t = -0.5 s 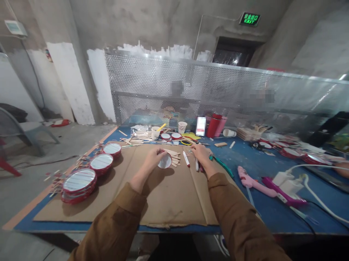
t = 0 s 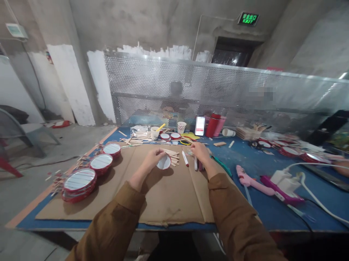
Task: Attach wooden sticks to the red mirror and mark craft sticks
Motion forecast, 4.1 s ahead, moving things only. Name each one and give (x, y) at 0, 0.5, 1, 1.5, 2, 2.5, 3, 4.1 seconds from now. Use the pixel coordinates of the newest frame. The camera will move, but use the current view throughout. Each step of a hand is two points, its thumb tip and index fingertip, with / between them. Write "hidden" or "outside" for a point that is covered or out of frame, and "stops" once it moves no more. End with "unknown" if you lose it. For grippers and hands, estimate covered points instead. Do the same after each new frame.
right hand: (193, 148)/(190, 149) (190, 147)/(187, 147) (194, 150)/(191, 150) (205, 143)/(201, 142) (206, 151)/(206, 150) (208, 145)/(206, 146) (200, 150)/(198, 150) (203, 147)/(200, 146)

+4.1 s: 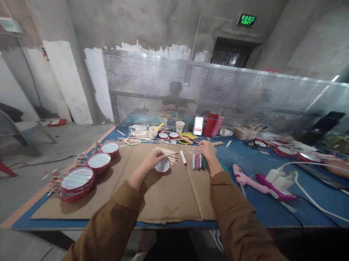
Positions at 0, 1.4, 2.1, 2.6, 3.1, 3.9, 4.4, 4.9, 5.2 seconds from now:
small round red mirror: (162, 164) (162, 164) (163, 158) (161, 161) (162, 164) (160, 156) (160, 157) (162, 155) (157, 151)
left hand: (166, 156)/(165, 159) (166, 157)/(164, 159) (166, 150)/(167, 148) (167, 153)/(167, 154) unknown
right hand: (201, 147)/(198, 146) (196, 148)/(193, 149) (167, 149)/(169, 149) (162, 150)/(164, 151) (164, 153)/(164, 155) (164, 161)/(167, 160) (165, 160)/(167, 159) (163, 156)/(166, 155) (165, 150)/(168, 152)

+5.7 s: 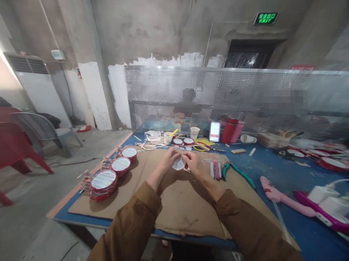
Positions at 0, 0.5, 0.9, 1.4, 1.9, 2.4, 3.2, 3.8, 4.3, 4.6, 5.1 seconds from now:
small round red mirror: (179, 162) (177, 162) (180, 164) (178, 162) (170, 164) (172, 158) (176, 157) (176, 156) (174, 152) (174, 155) (178, 156)
left hand: (180, 154)/(177, 155) (177, 155)/(176, 155) (182, 156)/(179, 155) (178, 156)/(179, 156) (173, 157)/(172, 159) (170, 154)/(173, 153) (171, 152)/(174, 151) (173, 151)/(175, 150) (169, 147)/(172, 146) (171, 149)/(174, 148) (174, 150)/(176, 148)
right hand: (180, 155)/(180, 158) (181, 156)/(182, 158) (184, 157)/(183, 158) (183, 158)/(181, 158) (173, 157)/(173, 158) (176, 157)/(175, 158) (180, 160)/(181, 164) (179, 160)/(180, 162) (178, 162)/(180, 163) (181, 153)/(180, 153) (183, 154)/(182, 154)

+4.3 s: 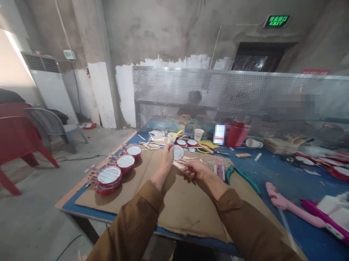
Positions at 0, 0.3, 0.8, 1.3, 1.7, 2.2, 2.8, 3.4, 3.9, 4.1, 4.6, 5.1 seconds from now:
small round red mirror: (178, 153) (177, 155) (182, 157) (183, 154) (183, 156) (180, 157) (180, 158) (181, 158) (182, 156) stops
left hand: (172, 148)/(175, 147) (174, 150)/(178, 149) (177, 150)/(180, 149) (182, 158)/(182, 148) (179, 153)/(181, 150) (176, 152)/(179, 151) (176, 152)/(178, 150) (180, 151)/(178, 150) (180, 150)/(179, 148) (183, 156)/(183, 147) (182, 158)/(182, 147) (178, 153)/(181, 148)
right hand: (181, 162)/(183, 163) (185, 154)/(184, 154) (186, 155)/(185, 155) (186, 155)/(189, 155) (187, 155)/(189, 156) (185, 157)/(185, 158) (184, 156)/(185, 157) (183, 154)/(185, 157) (185, 154)/(187, 155) (189, 153)/(190, 154) (188, 153)/(190, 154) (188, 154)/(189, 149)

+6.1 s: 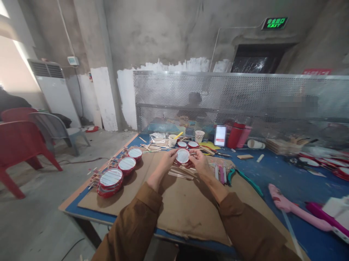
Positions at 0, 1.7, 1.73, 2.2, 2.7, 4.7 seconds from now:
small round red mirror: (183, 157) (182, 158) (182, 158) (182, 158) (184, 156) (156, 171)
left hand: (179, 155)/(182, 150) (182, 165)/(181, 153) (182, 165)/(181, 153) (182, 165)/(181, 153) (184, 155)/(178, 148) (181, 161)/(182, 165)
right hand: (188, 156)/(190, 152) (187, 155)/(188, 154) (187, 155)/(187, 154) (187, 155)/(186, 154) (189, 155)/(189, 153) (192, 162)/(189, 163)

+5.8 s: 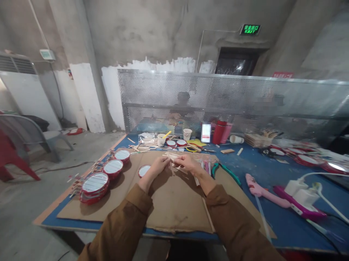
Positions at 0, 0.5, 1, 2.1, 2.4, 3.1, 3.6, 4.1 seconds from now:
white marker with red cap: (196, 181) (196, 181) (196, 181) (196, 179) (196, 176) (203, 178) (185, 164) (183, 164)
left hand: (172, 159)/(169, 167) (178, 166)/(173, 172) (178, 166)/(174, 172) (178, 166)/(174, 171) (177, 167)/(172, 172) stops
right hand: (174, 159)/(174, 164) (214, 162)/(212, 161) (210, 158)/(208, 159) (193, 172)/(195, 173) (196, 172)/(194, 171) (196, 165)/(193, 165) (179, 157)/(181, 160) (176, 159)/(178, 160)

